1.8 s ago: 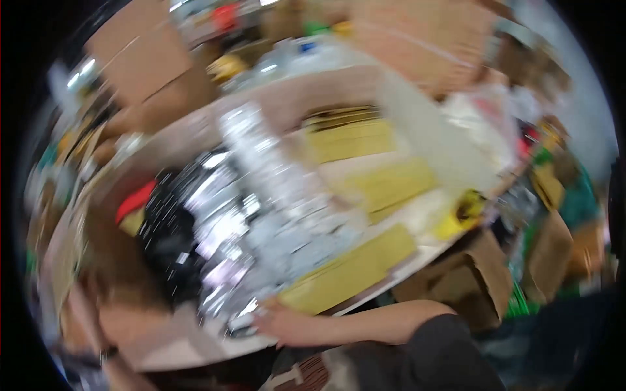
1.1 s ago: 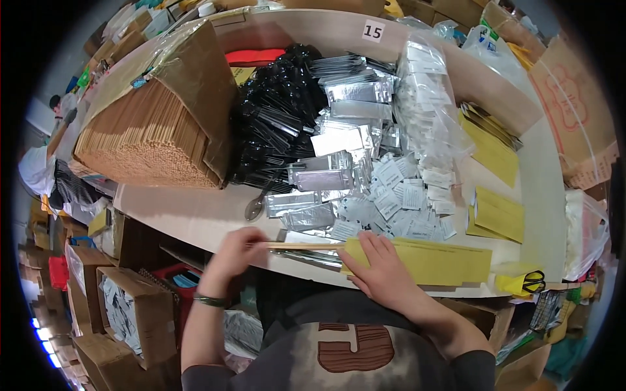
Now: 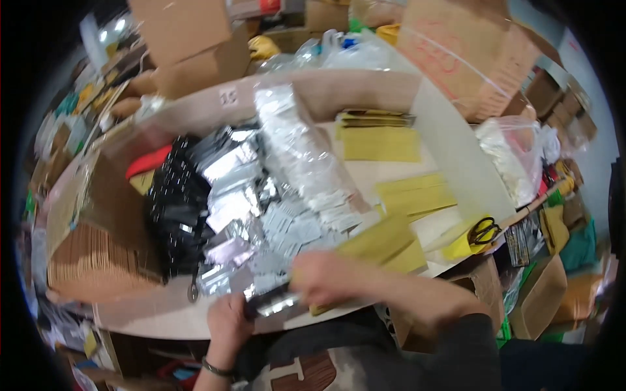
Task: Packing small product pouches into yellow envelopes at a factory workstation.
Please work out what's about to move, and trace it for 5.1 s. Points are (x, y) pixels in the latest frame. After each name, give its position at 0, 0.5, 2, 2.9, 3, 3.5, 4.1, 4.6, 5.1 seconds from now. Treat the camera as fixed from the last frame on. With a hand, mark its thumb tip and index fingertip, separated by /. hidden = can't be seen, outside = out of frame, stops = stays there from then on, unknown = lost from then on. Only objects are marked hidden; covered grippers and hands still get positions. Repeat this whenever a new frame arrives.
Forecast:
metal filling scoop: (274, 301) (337, 294) (264, 312) (247, 319) (247, 319) (255, 325) (250, 318) (245, 310) (245, 310)
yellow envelope: (360, 250) (414, 196) stops
yellow envelope: (403, 261) (379, 266) (317, 288) (317, 288) (317, 288) (318, 287) (352, 275) (352, 275) (332, 284)
wooden chopsticks: hidden hidden hidden hidden hidden hidden hidden (78, 231) (246, 310)
silver pouch with white sachets: hidden hidden (268, 223) (211, 302) (215, 309) (229, 324) (235, 315) (241, 306) (241, 306)
left hand: (245, 314)/(240, 300) (309, 339)/(308, 318) (253, 319)/(236, 298) (189, 263)/(187, 257) (192, 265)/(191, 258) (248, 322)/(245, 318) (120, 216)/(114, 213) (80, 259)/(78, 254) (213, 321)/(212, 319)
right hand: (310, 296)/(308, 287) (319, 308)/(312, 285) (285, 235)/(288, 228) (253, 290)/(246, 280) (254, 296)/(249, 287) (284, 322)/(271, 306) (263, 315)/(260, 309) (284, 318)/(270, 310) (294, 318)/(272, 312)

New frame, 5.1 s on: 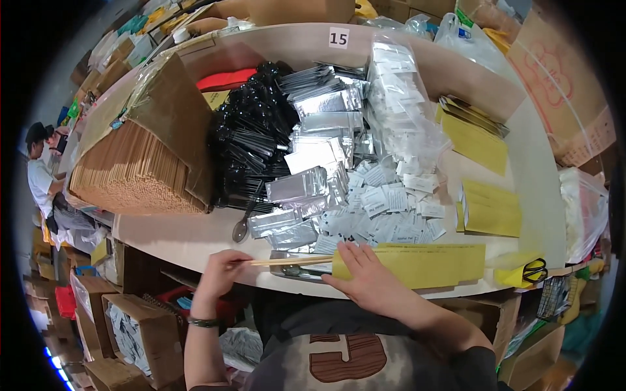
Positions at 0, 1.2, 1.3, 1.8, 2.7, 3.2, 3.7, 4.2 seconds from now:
metal filling scoop: (305, 270) (416, 306) (389, 277) (335, 274) (311, 262) stops
yellow envelope: (401, 266) (495, 213) stops
yellow envelope: hidden (440, 262) (442, 260) (442, 262) (407, 265) stops
black plastic spoon: (241, 229) (241, 229) (241, 229) (241, 229) (241, 229) (241, 229) (231, 221) (222, 213)
silver pouch with white sachets: hidden hidden hidden hidden hidden (382, 204) (302, 187) (313, 252)
left hand: (252, 262)/(250, 260) (363, 317)/(375, 294) (348, 305)/(350, 287) (295, 292)/(303, 258) (256, 272)/(251, 257) (251, 249)/(246, 237) (248, 221)/(247, 209) (220, 236)/(219, 224)
right hand: (343, 286)/(324, 274) (385, 275)/(382, 254) (372, 274)/(378, 253) (365, 259)/(373, 261) (430, 197)/(433, 191) (385, 215)/(384, 208) (312, 204)/(313, 202) (328, 252)/(324, 240)

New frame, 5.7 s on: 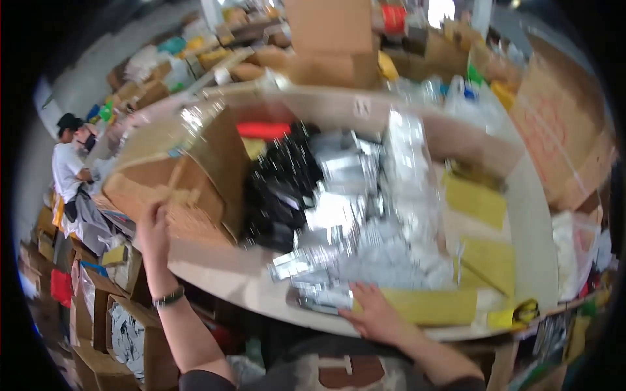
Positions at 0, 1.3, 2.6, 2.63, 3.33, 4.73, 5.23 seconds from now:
metal filling scoop: (321, 299) (314, 314) (350, 274) (354, 265) (326, 311) (321, 311) (321, 311)
yellow envelope: (411, 305) (422, 303) (481, 206) stops
yellow envelope: hidden (425, 306) (425, 306) (425, 306) (410, 308) stops
black plastic spoon: hidden hidden hidden hidden hidden (272, 244) (282, 258)
left hand: (167, 212)/(168, 209) (313, 314)/(313, 299) (339, 313)/(333, 300) (341, 303)/(334, 291) (315, 324)/(326, 293) (258, 256)/(264, 251) (269, 276)/(269, 272)
right hand: (354, 322)/(340, 310) (342, 321)/(341, 311) (366, 312)/(384, 313) (363, 310)/(382, 317) (356, 297)/(357, 294) (327, 257)/(326, 253) (338, 228)/(337, 223)

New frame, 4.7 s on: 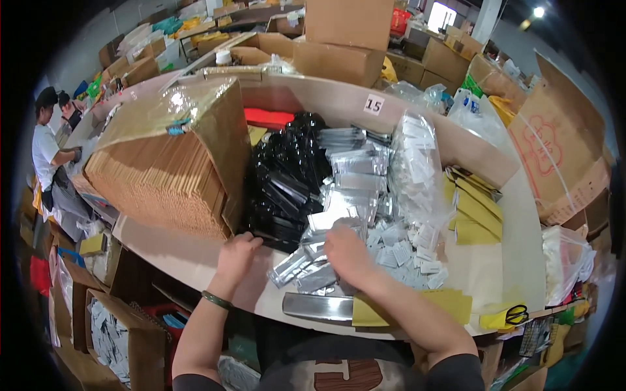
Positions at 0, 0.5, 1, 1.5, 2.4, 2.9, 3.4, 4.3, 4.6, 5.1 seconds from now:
metal filling scoop: (320, 308) (320, 308) (320, 308) (320, 308) (320, 308) (320, 308) (320, 308) (320, 308) (320, 308) (339, 277)
yellow envelope: (403, 308) (403, 308) (403, 308) (403, 308) (403, 308) (403, 308) (403, 308) (409, 308) (412, 308) (484, 264)
black plastic spoon: (269, 238) (281, 253) (280, 270) (285, 269) hidden hidden hidden hidden hidden hidden
silver pouch with white sachets: (328, 221) (326, 223) (309, 280) (313, 286) (332, 303) hidden hidden hidden hidden hidden
left hand: (253, 250)/(260, 244) (266, 272)/(265, 268) (273, 284)/(275, 283) (294, 285)/(295, 293) (315, 307)/(312, 301) unknown
right hand: (330, 254)/(329, 250) (349, 224)/(348, 220) (332, 286)/(329, 281) (336, 303)/(329, 295) (348, 328)/(336, 314) (315, 318)/(309, 308) (339, 323)/(330, 313) (353, 326)/(354, 308) (357, 325)/(363, 306) (425, 278)/(434, 272)

